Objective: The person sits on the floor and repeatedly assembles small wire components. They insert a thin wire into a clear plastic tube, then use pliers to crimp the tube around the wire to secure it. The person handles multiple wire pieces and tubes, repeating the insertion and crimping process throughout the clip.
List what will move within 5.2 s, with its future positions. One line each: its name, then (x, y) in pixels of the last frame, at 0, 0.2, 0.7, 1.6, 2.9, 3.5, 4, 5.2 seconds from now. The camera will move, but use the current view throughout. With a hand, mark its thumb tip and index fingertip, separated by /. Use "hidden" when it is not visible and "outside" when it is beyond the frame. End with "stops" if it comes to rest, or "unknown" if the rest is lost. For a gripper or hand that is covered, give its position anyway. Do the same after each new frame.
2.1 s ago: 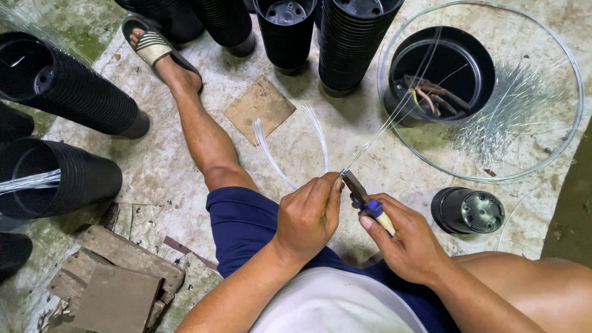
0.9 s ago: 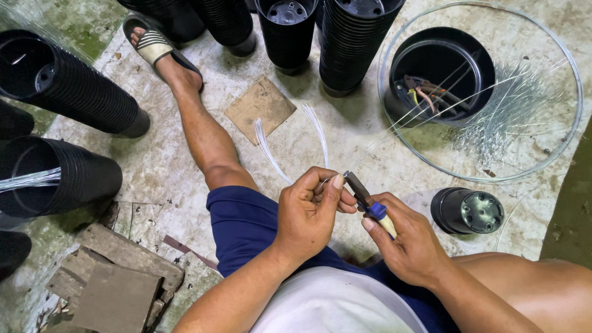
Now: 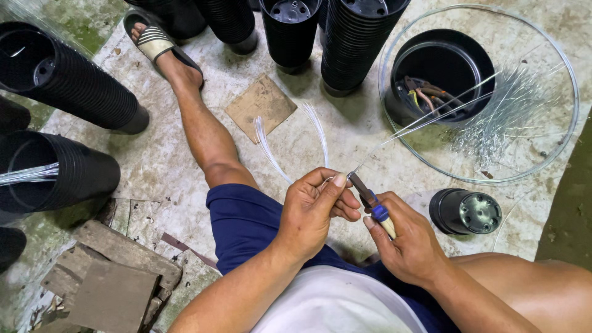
blue and cream handled pliers: (376, 208) (376, 209) (377, 209) (376, 210) (429, 179) (479, 193) (488, 209) (488, 209)
twisted thin wire strands: (396, 136) (395, 137) (396, 138) (397, 139) (402, 142) (391, 161) (423, 179) (328, 198)
left hand: (340, 179)/(348, 186) (339, 179)/(349, 186) (337, 181)/(349, 190) (338, 183)/(347, 190) (360, 201)/(368, 203) (363, 206)/(364, 206) (357, 199)/(357, 195) (249, 193)/(252, 190)
right hand: (369, 223)/(369, 209) (370, 223)/(371, 209) (371, 221)/(374, 214) (369, 218)/(373, 208) (427, 183)/(450, 182) (459, 205)/(492, 202) (383, 203)/(373, 179) (408, 216)/(391, 204)

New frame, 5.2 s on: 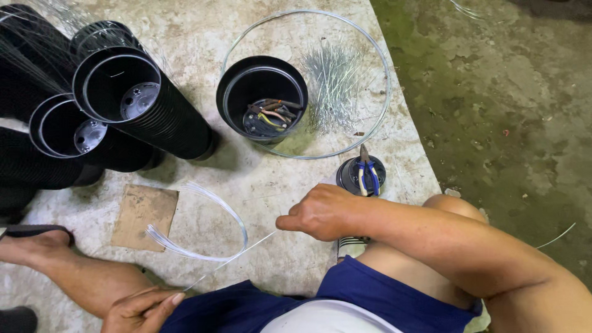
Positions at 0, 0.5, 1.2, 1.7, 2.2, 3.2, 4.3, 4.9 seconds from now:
twisted thin wire strands: (242, 252) (243, 253) (275, 139) (320, 124) (334, 96) (284, 123) (211, 133) (204, 118)
single thin bent wire: hidden hidden hidden hidden (246, 242) (246, 239) (211, 244) (274, 215)
left hand: (176, 299)/(178, 294) (161, 307)/(163, 305) (273, 219)/(278, 220) (286, 201)/(285, 194) (262, 243)/(256, 239) (255, 237)/(254, 235) (274, 225)/(271, 214) (143, 233)/(125, 217)
right hand: (304, 224)/(286, 224) (307, 226)/(297, 224) (275, 205)/(268, 199) (328, 113)/(325, 116) (361, 70)/(374, 67) (314, 108)/(315, 97) (270, 172)/(259, 168) (281, 149)/(272, 141)

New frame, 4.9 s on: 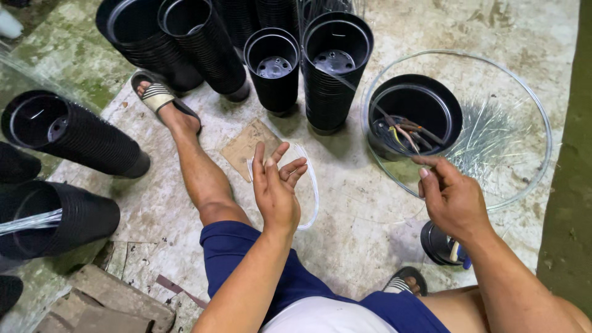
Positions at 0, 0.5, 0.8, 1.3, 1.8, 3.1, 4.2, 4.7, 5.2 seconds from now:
twisted thin wire strands: (375, 109) (325, 161) (323, 158) (321, 183) (355, 177) (335, 206) (354, 192) (349, 195) (329, 194)
single thin bent wire: (375, 222) (359, 231) (362, 240) hidden hidden hidden (352, 197) (347, 203) (330, 187)
left hand: (271, 165)/(264, 146) (273, 150)/(285, 141) (270, 146)/(281, 143) (280, 149)/(289, 142) (341, 171)/(348, 167) (317, 157)/(327, 155) (237, 145)/(204, 117) (232, 146)/(209, 114) (236, 141)/(196, 109)
right hand: (422, 173)/(416, 161) (384, 202)/(375, 189) (387, 201)/(378, 187) (364, 228)/(354, 230) (371, 202)/(368, 179) (343, 221)/(345, 208) (410, 209)/(416, 206) (403, 217)/(409, 208) (387, 212)/(386, 213)

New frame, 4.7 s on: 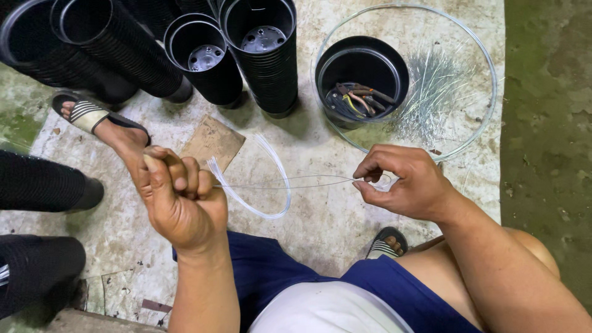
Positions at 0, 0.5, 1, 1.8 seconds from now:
twisted thin wire strands: (296, 178) (278, 181) (273, 161) (272, 157)
single thin bent wire: (296, 187) (277, 174) (272, 149) (252, 188)
left hand: (147, 159)/(117, 128) (147, 153)/(97, 126) (205, 159)/(153, 154) (322, 180)/(321, 179)
right hand: (358, 185)/(361, 175) (345, 182)/(345, 184) (343, 171)/(343, 171) (331, 181)/(331, 181)

